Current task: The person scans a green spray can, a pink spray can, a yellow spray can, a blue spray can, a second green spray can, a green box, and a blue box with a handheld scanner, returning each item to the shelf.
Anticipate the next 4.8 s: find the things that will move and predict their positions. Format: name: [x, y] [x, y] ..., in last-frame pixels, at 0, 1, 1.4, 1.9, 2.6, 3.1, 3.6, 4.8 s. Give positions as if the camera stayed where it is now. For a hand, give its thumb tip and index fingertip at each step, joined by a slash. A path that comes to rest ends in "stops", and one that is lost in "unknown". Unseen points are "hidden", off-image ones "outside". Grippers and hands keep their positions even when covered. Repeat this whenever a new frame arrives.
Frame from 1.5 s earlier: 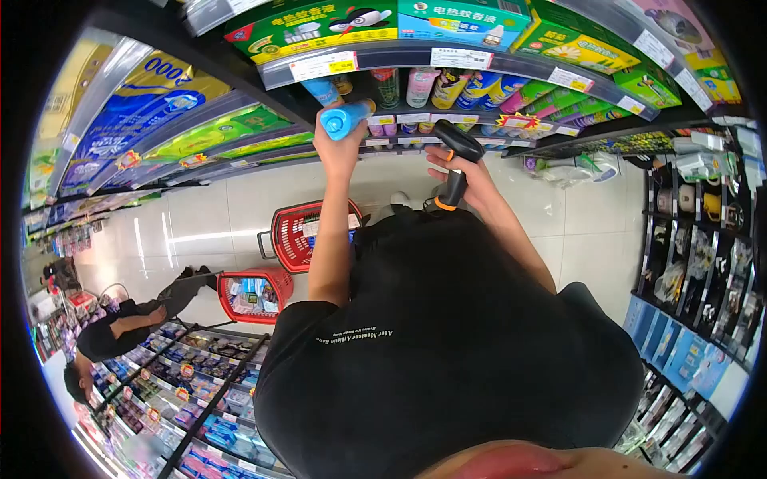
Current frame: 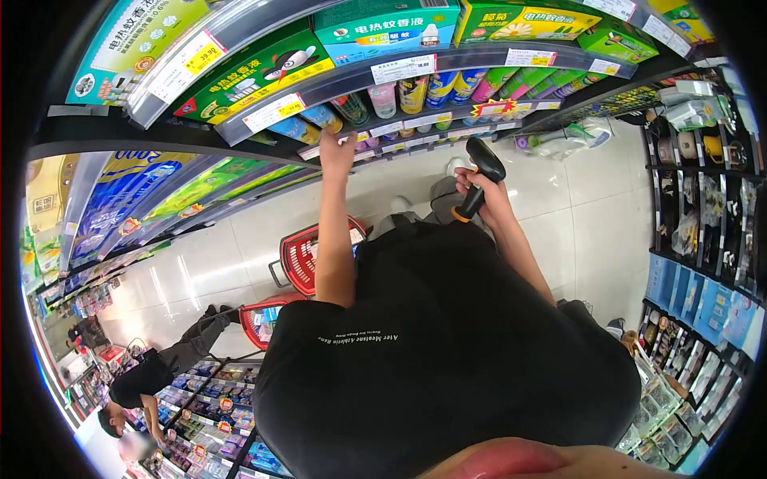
black handheld barcode scanner: [482, 171] [479, 182] [459, 189] [512, 215] [576, 272] [572, 311] [555, 308] [472, 182]
green spray can with red cap: [350, 109] [349, 110] [323, 164] [413, 282] [534, 325] [506, 339] [482, 326] [326, 169]
left hand: [356, 135]/[335, 124] [366, 118]/[326, 102] [335, 172]/[287, 163] [364, 326]/[312, 265] [501, 331]/[485, 281] [493, 337]/[466, 295] [470, 328]/[439, 279] [328, 187]/[338, 145]
right hand: [470, 174]/[469, 163] [466, 187]/[468, 182] [449, 202]/[444, 180] [508, 234]/[493, 205] [568, 298]/[563, 272] [573, 330]/[571, 289] [556, 323]/[552, 293] [475, 218]/[460, 166]

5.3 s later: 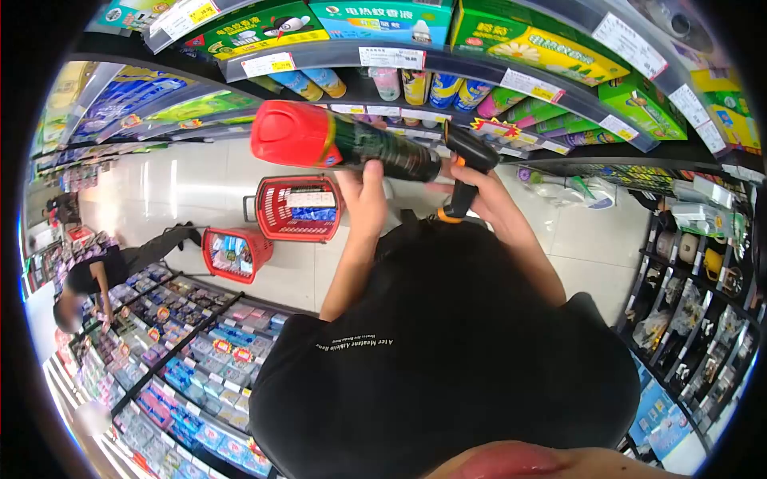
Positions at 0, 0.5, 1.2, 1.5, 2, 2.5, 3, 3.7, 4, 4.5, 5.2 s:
black handheld barcode scanner: [467, 162] [454, 166] [357, 147] [342, 139] [344, 117] [388, 116] [426, 150] [439, 169] [463, 173] [462, 145] [398, 155]
green spray can with red cap: [348, 144] [371, 197] [324, 123] [325, 111] [320, 107] [336, 81] [341, 81] [347, 81] stops
pink spray can: [385, 83] [385, 83] [385, 83] [385, 83] [385, 83] [385, 83] [385, 83] [385, 83] [382, 87] [377, 94] [331, 145]
left hand: [378, 159]/[354, 129] [355, 221]/[318, 182] [308, 158]/[295, 148] [314, 141]/[301, 132] [324, 116]/[308, 99] [349, 78]/[339, 71] [352, 69]/[343, 61] [403, 103]/[375, 72] [407, 82]/[387, 62] [395, 98]/[370, 77] [321, 150]/[326, 131]
right hand: [452, 169]/[447, 154] [442, 180]/[440, 166] [351, 165]/[359, 119] [328, 157]/[343, 112] [331, 136]/[336, 90] [369, 122]/[378, 96] [407, 153]/[412, 135] [421, 173]/[426, 157] [448, 174]/[452, 162] [448, 148]/[449, 137] [382, 164]/[379, 152]

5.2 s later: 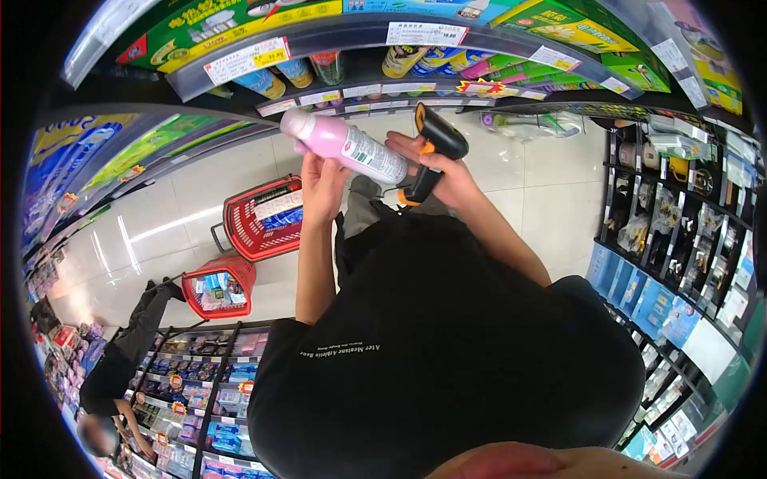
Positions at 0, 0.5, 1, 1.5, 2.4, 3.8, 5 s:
black handheld barcode scanner: [437, 144] [453, 185] [479, 301] [500, 331] [511, 332] [462, 164] [506, 151]
pink spray can: [345, 146] [350, 178] [414, 240] [451, 280] [465, 285] [410, 157] [379, 62]
left hand: [331, 154]/[328, 131] [348, 173]/[350, 155] [409, 235]/[425, 222] [455, 281]/[458, 268] [476, 285]/[476, 278] [454, 181]/[409, 150] [389, 74]/[378, 43]
right hand: [423, 157]/[412, 144] [445, 214]/[438, 176] [487, 314]/[473, 283] [501, 343]/[497, 320] [515, 342]/[508, 319] [451, 185]/[445, 168] [491, 173]/[486, 156]

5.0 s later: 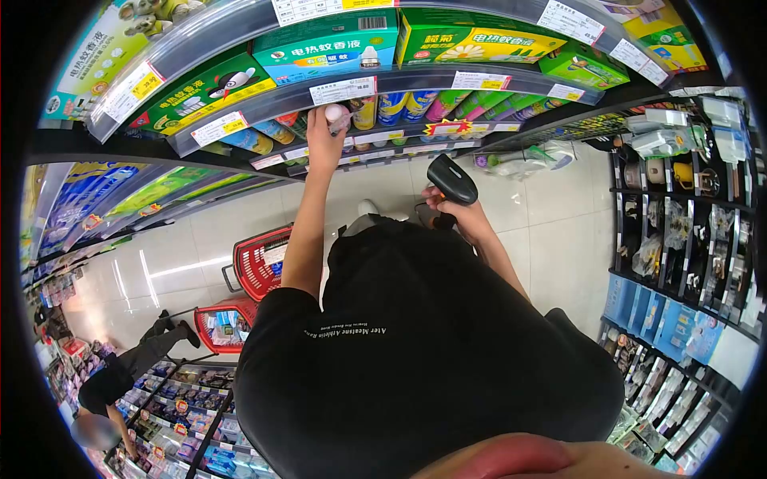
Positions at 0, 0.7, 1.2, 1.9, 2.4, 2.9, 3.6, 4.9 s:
black handheld barcode scanner: [452, 183] [437, 185] [420, 193] [421, 190] [438, 202] [439, 219] [475, 309] [430, 274]
yellow spray can with black cap: [364, 113] [364, 113] [364, 113] [379, 115] [343, 150] [320, 227] [329, 313] [308, 272]
left hand: [345, 128]/[330, 102] [338, 124]/[316, 102] [372, 109]/[351, 85] [388, 128]/[358, 106] [350, 164]/[311, 145] [306, 277]/[279, 233] [387, 350]/[341, 326] [357, 300]/[304, 272]
right hand: [439, 207]/[432, 192] [426, 208]/[419, 191] [417, 218]/[405, 198] [418, 215]/[408, 196] [425, 222]/[429, 206] [424, 245]/[406, 198] [480, 328]/[478, 283] [443, 284]/[422, 244]

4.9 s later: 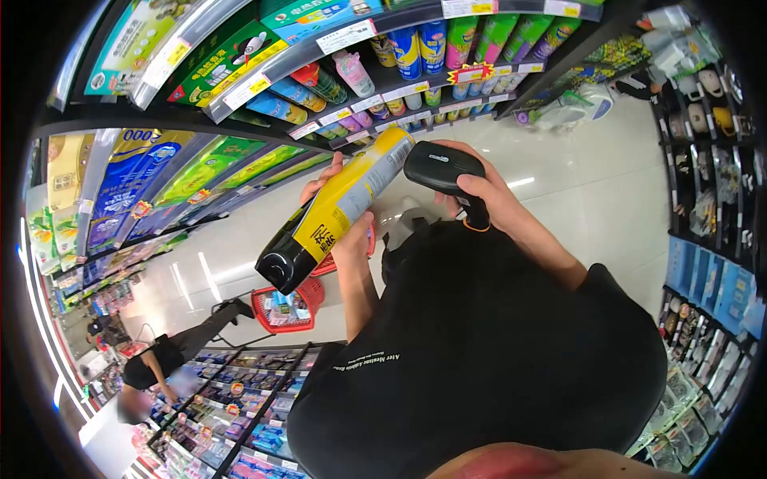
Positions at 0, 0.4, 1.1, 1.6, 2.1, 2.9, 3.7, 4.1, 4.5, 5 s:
black handheld barcode scanner: [447, 172] [397, 156] [397, 146] [470, 103] [476, 85] [431, 83] [397, 77] [439, 60] [478, 76] [489, 81]
yellow spray can with black cap: [338, 207] [307, 188] [303, 179] [350, 144] [403, 122] [401, 132] [366, 85] [382, 72] [385, 63] [385, 63]
left hand: [375, 210]/[319, 182] [328, 188]/[287, 157] [321, 175]/[286, 147] [366, 137]/[345, 124] [415, 126]/[338, 76] [401, 142]/[384, 127] [371, 78]/[365, 75] [372, 43]/[374, 62] [374, 40]/[373, 62] [384, 25]/[403, 60]
right hand: [459, 178]/[436, 146] [405, 152]/[387, 139] [408, 128]/[386, 135] [469, 124]/[434, 89] [479, 91]/[444, 89] [431, 95]/[412, 85] [411, 98]/[394, 86] [440, 83]/[425, 65] [474, 94]/[462, 77] [487, 99]/[474, 86]

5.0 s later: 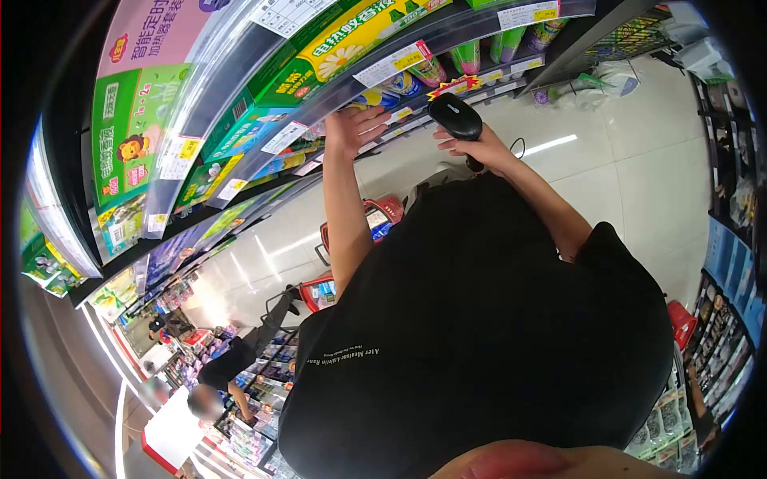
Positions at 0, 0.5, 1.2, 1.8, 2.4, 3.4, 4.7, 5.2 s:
black handheld barcode scanner: [457, 120] [440, 117] [434, 134] [411, 230] [389, 324] [389, 328] [413, 290] [428, 256]
blue and yellow spray can: [385, 98] [376, 124] [391, 215] [357, 288] [359, 322] [369, 320] [389, 297] [386, 249]
left hand: [324, 92]/[366, 106] [350, 141]/[369, 121] [350, 267]/[362, 225] [379, 314]/[338, 282] [364, 341]/[327, 326] [373, 338]/[339, 326] [382, 339]/[354, 320] [327, 294]/[332, 276]
right hand: [453, 146]/[441, 127] [442, 144]/[425, 124] [436, 151]/[405, 132] [415, 260]/[392, 224] [391, 337]/[383, 299] [393, 347]/[386, 305] [410, 306]/[392, 265] [425, 271]/[414, 250]

